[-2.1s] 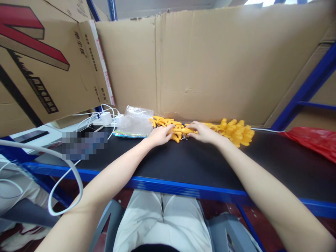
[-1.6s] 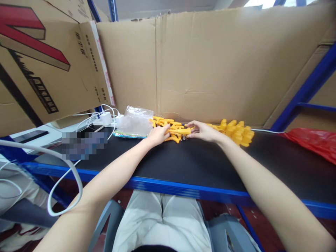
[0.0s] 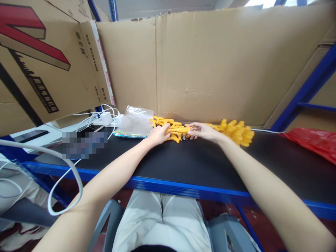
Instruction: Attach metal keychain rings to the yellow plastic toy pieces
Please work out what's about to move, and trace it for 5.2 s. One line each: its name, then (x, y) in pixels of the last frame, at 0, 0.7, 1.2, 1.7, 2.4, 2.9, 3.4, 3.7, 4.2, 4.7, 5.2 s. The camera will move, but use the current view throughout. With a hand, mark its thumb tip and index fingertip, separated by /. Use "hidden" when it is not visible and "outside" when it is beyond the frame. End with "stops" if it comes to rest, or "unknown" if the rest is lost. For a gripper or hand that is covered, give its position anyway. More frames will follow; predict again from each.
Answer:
yellow plastic cone socket: (186, 130) (186, 130) (186, 131) (186, 131) (186, 131) (211, 113) (220, 123) (215, 126) (211, 127) (212, 129) (212, 129)
yellow plastic T-handle: (171, 130) (171, 130) (171, 131) (171, 131) (171, 131) (198, 108) (212, 119) (208, 123) (203, 123) stops
left hand: (169, 134)/(169, 130) (170, 134)/(169, 130) (170, 135)/(169, 130) (169, 135)/(169, 131) (170, 135)/(169, 131) (171, 131)/(170, 116) (170, 133)/(171, 120) (170, 133)/(172, 121) (171, 134)/(172, 123) stops
right hand: (188, 133)/(186, 128) (187, 133)/(186, 132) (187, 134)/(185, 129) (188, 136)/(184, 128) (186, 137)/(183, 128) (206, 117)/(212, 112) (215, 123)/(222, 120) (211, 128)/(214, 127) (209, 132)/(210, 123) (213, 132)/(217, 121) (212, 135)/(217, 124)

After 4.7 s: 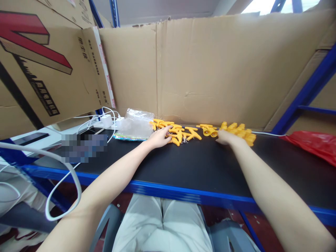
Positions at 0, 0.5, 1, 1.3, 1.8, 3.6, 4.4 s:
left hand: (171, 137)/(173, 127) (171, 138)/(173, 128) (171, 138)/(173, 128) (171, 138)/(173, 129) (171, 138)/(173, 129) (171, 141)/(171, 135) (171, 137)/(177, 130)
right hand: (213, 135)/(217, 124) (213, 137)/(217, 127) (206, 134)/(203, 128) stops

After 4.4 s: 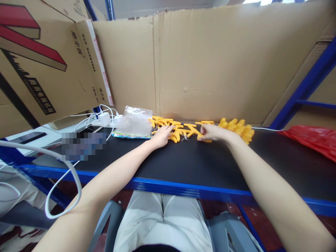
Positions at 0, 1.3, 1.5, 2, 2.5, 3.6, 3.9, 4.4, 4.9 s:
yellow plastic cone socket: (205, 139) (192, 132) (193, 130) (186, 132) (189, 131) (185, 131) stops
yellow plastic T-handle: hidden hidden (166, 119) (166, 127) (166, 128) (171, 128) stops
left hand: (170, 134)/(176, 127) (167, 125)/(167, 114) (166, 124)/(166, 116) (165, 123)/(161, 118) (164, 126)/(161, 120) (170, 132)/(174, 119) (170, 133)/(173, 127) (169, 135)/(169, 131) (168, 134)/(167, 129)
right hand: (200, 139)/(202, 135) (197, 136)/(194, 130) (196, 135)/(192, 127) (189, 136)/(185, 132) (191, 134)/(188, 132) (185, 134)/(181, 129) (185, 135)/(181, 129) (188, 130)/(188, 130) (188, 132)/(188, 130)

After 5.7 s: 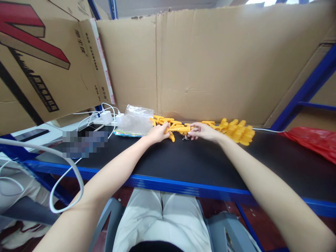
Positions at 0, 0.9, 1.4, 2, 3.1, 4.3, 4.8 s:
yellow plastic cone socket: (186, 130) (186, 130) (185, 130) (185, 130) (211, 121) (210, 128) (210, 128)
yellow plastic T-handle: (170, 129) (170, 130) (170, 130) (170, 130) (198, 115) (199, 124) (199, 124)
left hand: (169, 133)/(168, 129) (170, 134)/(169, 130) (170, 134)/(169, 129) (170, 133)/(169, 129) (170, 133)/(173, 123) (167, 137)/(173, 130) (168, 131)/(176, 123)
right hand: (187, 134)/(187, 129) (188, 134)/(186, 128) (187, 133)/(186, 130) (187, 132)/(187, 131) (210, 124)/(209, 118) (232, 127)/(232, 126) unknown

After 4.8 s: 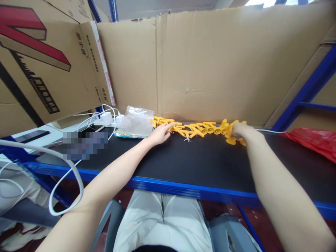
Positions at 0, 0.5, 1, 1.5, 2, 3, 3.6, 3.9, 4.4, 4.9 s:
yellow plastic cone socket: hidden hidden (208, 130) (204, 135) (196, 133) (187, 132) (187, 130) stops
yellow plastic T-handle: hidden (164, 122) (164, 128) (168, 135) (168, 132) stops
left hand: (169, 132)/(176, 124) (166, 124)/(167, 120) (167, 122)/(167, 119) (166, 138)/(167, 133) (168, 137)/(168, 133) (170, 135)/(170, 130) (170, 134)/(170, 129) stops

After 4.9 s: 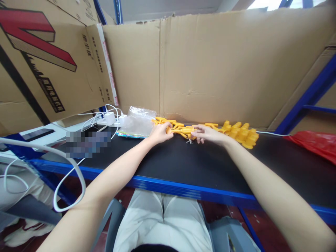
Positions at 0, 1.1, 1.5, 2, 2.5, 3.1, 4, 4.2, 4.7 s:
yellow plastic cone socket: (188, 131) (189, 131) (188, 131) (189, 131) (213, 116) (208, 125) (206, 131) (206, 132) hidden
yellow plastic T-handle: (170, 131) (170, 131) (170, 131) (170, 131) (201, 109) (198, 120) (200, 124) stops
right hand: (191, 132)/(190, 131) (191, 131)/(193, 133) (191, 128)/(193, 136) (190, 135)/(188, 129) (212, 121)/(212, 113) (210, 127)/(206, 124) (208, 134)/(205, 127) (208, 134)/(203, 127) (198, 133)/(198, 133)

